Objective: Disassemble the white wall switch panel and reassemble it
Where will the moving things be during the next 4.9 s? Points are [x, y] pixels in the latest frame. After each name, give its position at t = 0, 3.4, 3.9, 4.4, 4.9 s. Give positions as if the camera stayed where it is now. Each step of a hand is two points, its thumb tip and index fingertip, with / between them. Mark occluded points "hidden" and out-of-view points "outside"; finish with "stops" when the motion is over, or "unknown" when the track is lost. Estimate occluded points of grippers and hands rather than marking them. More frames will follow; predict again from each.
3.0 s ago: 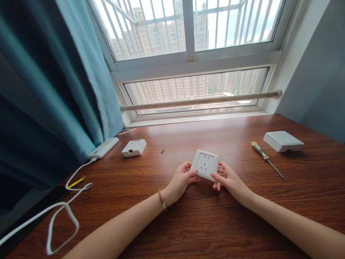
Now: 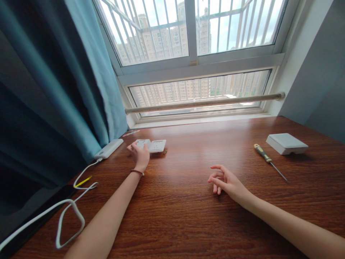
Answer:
white wall switch body: [287, 144] [249, 139] [222, 162] [215, 168] [214, 168]
left hand: [148, 143]/[145, 140] [200, 175]/[204, 171] [216, 196]/[209, 165] [212, 186]/[204, 159] [205, 181]/[208, 161]
right hand: [210, 178]/[211, 170] [246, 147]/[267, 132] [220, 175]/[231, 152] [221, 185]/[227, 159] [224, 183]/[225, 162]

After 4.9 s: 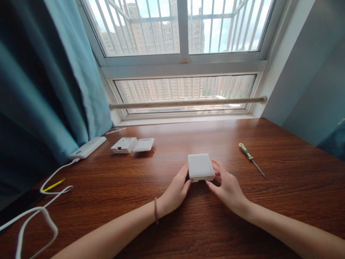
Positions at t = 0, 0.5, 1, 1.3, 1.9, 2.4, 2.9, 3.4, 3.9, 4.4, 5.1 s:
white wall switch body: [201, 168] [200, 169] [200, 170] [200, 170] [200, 171] [200, 171] stops
white square switch frame: hidden hidden hidden hidden hidden hidden hidden hidden [201, 170] [200, 177] [214, 149]
left hand: [192, 180]/[195, 161] [196, 184]/[193, 161] [194, 181]/[190, 158] [193, 180]/[191, 159] [195, 184]/[194, 160] [195, 185]/[193, 160] [196, 185]/[196, 161] [195, 185]/[196, 161] [196, 186]/[194, 160] [189, 175]/[192, 180] [192, 180]/[193, 170]
right hand: [210, 182]/[212, 161] [207, 183]/[213, 152] [208, 181]/[211, 152] [208, 182]/[210, 153] [208, 182]/[210, 154] [207, 183]/[209, 156] [207, 182]/[208, 161] [206, 183]/[208, 155] [205, 184]/[207, 154] [207, 195]/[207, 161] [220, 163]/[213, 159]

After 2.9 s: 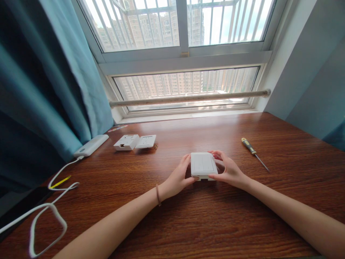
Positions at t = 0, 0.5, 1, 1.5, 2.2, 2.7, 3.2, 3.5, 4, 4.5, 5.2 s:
white square switch frame: hidden hidden [205, 164] [205, 171] [218, 143] [228, 143] stops
yellow and black screwdriver: [253, 152] [253, 152] [253, 152] [253, 152] [253, 152] [253, 152] [253, 152] [253, 152] [249, 146] [244, 140] [232, 145]
left hand: [199, 179]/[199, 156] [199, 179]/[199, 156] [199, 180]/[197, 155] [192, 170]/[196, 174] [196, 174]/[196, 164] [198, 178]/[198, 157] [198, 181]/[198, 158] [198, 181]/[198, 158] unknown
right hand: [210, 176]/[211, 155] [209, 178]/[211, 150] [208, 178]/[210, 149] [210, 188]/[210, 155] [223, 158]/[216, 154] [231, 149]/[227, 150] [233, 148]/[230, 150] [235, 149]/[231, 149] [246, 148]/[246, 143] [244, 137]/[243, 126] [235, 142]/[241, 138]

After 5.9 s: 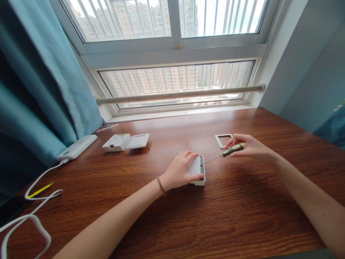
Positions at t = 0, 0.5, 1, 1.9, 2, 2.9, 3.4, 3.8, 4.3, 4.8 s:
white switch rocker: [197, 165] [197, 165] [197, 165] [194, 161] [194, 161] [228, 134] [230, 140] stops
yellow and black screwdriver: [225, 153] [223, 157] [222, 158] [220, 159] [222, 158] [239, 136] [238, 140] [224, 150] [220, 158] [220, 157]
left hand: [204, 178]/[201, 157] [205, 177]/[200, 156] [205, 176]/[199, 156] [203, 171]/[197, 152] [203, 171]/[196, 151] [193, 178]/[193, 148] [187, 177]/[192, 157] [195, 174]/[197, 156] [200, 176]/[197, 155] [198, 171]/[194, 153]
right hand: [230, 157]/[233, 149] [226, 158]/[225, 158] [221, 162]/[222, 163] [219, 164]/[227, 166] [221, 164]/[230, 163] [231, 141]/[229, 137] [236, 146]/[233, 143] [224, 154]/[225, 150] [220, 161]/[221, 155] [217, 159]/[225, 159]

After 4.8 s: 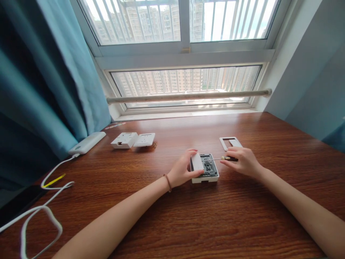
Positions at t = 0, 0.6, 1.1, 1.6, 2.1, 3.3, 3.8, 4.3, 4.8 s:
white switch rocker: [197, 162] [208, 163] [230, 142] stops
yellow and black screwdriver: [225, 158] [219, 185] [235, 146] [234, 146] [211, 194] [181, 142] [186, 144] [193, 142] [185, 144]
left hand: [203, 171]/[199, 153] [212, 191]/[202, 149] [201, 181]/[200, 147] [201, 181]/[201, 151] [209, 165]/[210, 171] [186, 143]/[181, 135] [192, 149]/[185, 141] [199, 148]/[204, 138] [198, 147]/[189, 144]
right hand: [222, 160]/[229, 161] [216, 179]/[208, 173] [235, 147]/[231, 144] [234, 146]/[232, 144] [212, 182]/[207, 185] [204, 184]/[198, 160] stops

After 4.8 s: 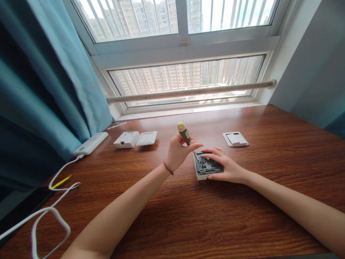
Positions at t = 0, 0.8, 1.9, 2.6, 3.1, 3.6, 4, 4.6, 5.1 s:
yellow and black screwdriver: [188, 141] [188, 139] [191, 139] [189, 139] [189, 140] [190, 139] [190, 140] [186, 138] [195, 138]
left hand: [202, 145]/[192, 141] [199, 144]/[195, 134] [199, 145]/[192, 122] [199, 146]/[191, 122] [200, 147]/[193, 123] [200, 147]/[194, 124] [197, 146]/[197, 126] [195, 137]/[187, 134] [198, 142]/[197, 135]

